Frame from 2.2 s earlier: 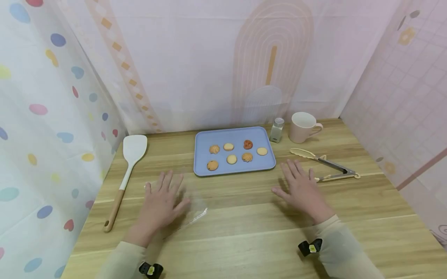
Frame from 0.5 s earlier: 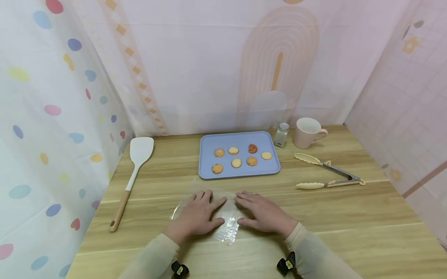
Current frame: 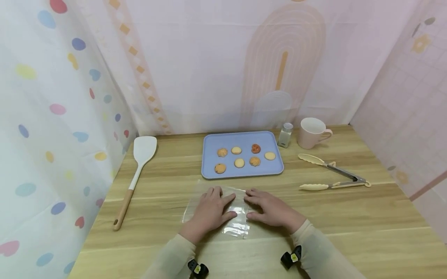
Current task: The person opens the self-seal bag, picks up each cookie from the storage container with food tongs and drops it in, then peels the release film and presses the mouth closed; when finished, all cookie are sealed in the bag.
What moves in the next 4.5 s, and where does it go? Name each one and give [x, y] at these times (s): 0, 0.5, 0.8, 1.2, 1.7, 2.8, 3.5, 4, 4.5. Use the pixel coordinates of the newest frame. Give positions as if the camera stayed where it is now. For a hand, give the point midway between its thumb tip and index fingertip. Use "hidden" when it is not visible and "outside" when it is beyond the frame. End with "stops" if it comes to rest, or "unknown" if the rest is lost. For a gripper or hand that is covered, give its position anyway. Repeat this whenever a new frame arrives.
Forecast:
clear self-seal bag: [217, 212] [220, 208] [220, 207] [220, 207] [217, 206] [215, 210] [215, 207] [218, 202] [221, 203]
left hand: [226, 203] [228, 210] [229, 207] [228, 206] [226, 206] [230, 214] [226, 204] [221, 193] [226, 193]

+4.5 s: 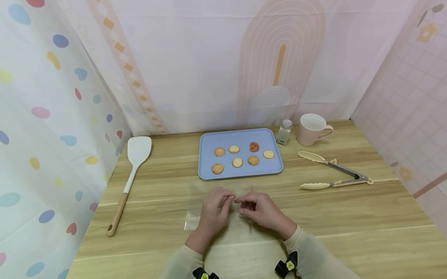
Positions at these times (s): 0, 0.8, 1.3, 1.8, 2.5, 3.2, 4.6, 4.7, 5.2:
clear self-seal bag: [219, 205] [224, 207] [225, 205] [227, 202] [227, 199] [231, 194] [221, 201] stops
left hand: [224, 195] [226, 206] [223, 201] [227, 201] [226, 198] [227, 199] [216, 196] stops
right hand: [227, 205] [227, 203] [230, 205] [230, 206] [230, 202] [239, 196] [241, 193] [241, 193] [282, 185]

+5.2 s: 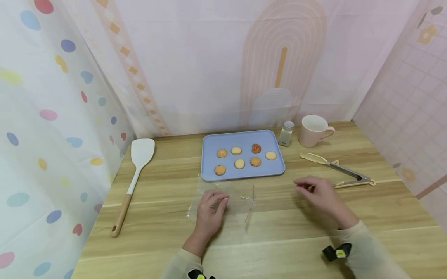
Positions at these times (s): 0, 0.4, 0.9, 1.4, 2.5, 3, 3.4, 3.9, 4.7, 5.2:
cream-tipped food tongs: [339, 174] [338, 175] [338, 175] [334, 184] [333, 186] [328, 181] [313, 177] [307, 177] [295, 174] [286, 166]
right hand: [284, 186] [330, 176] [331, 177] [333, 187] [326, 188] [321, 185] [310, 180] [305, 181] [292, 176] [281, 167]

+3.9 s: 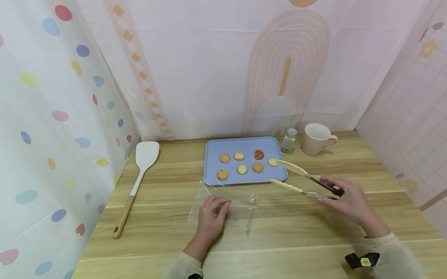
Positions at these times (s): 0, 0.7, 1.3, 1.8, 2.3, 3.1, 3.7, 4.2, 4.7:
cream-tipped food tongs: [309, 184] [297, 181] [288, 173] [285, 172] [285, 172] [293, 190] [282, 212] [257, 207] [250, 208]
ridged golden cookie: [258, 167] [258, 167] [258, 167] [258, 167] [258, 167] [262, 180] [249, 207] hidden hidden
right hand: [307, 189] [294, 183] [284, 174] [279, 173] [278, 173] [294, 194] [283, 213] [258, 209] [254, 208]

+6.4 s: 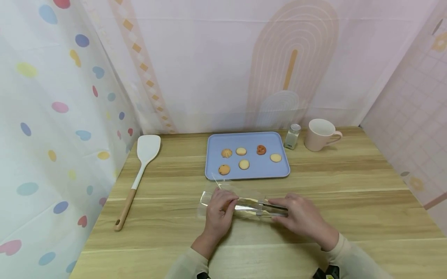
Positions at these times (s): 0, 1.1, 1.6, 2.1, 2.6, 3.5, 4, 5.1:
cream-tipped food tongs: [256, 207] [242, 207] [243, 207] [261, 208] [285, 208] [305, 169] [299, 167] [295, 167]
pale round cookie: [275, 157] [275, 157] [275, 157] [275, 157] [275, 157] [275, 157] [275, 158] [267, 164]
right hand: [259, 209] [242, 208] [243, 208] [262, 208] [286, 210] [302, 171] [295, 168] [292, 170]

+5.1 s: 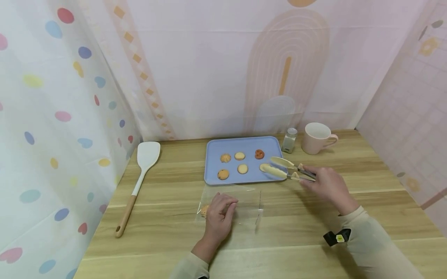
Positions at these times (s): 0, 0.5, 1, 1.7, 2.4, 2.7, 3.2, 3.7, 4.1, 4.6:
pale round cookie: [265, 167] [265, 167] [265, 168] [265, 167] [268, 168] [267, 168] [269, 167] [270, 166] [272, 166] [274, 166]

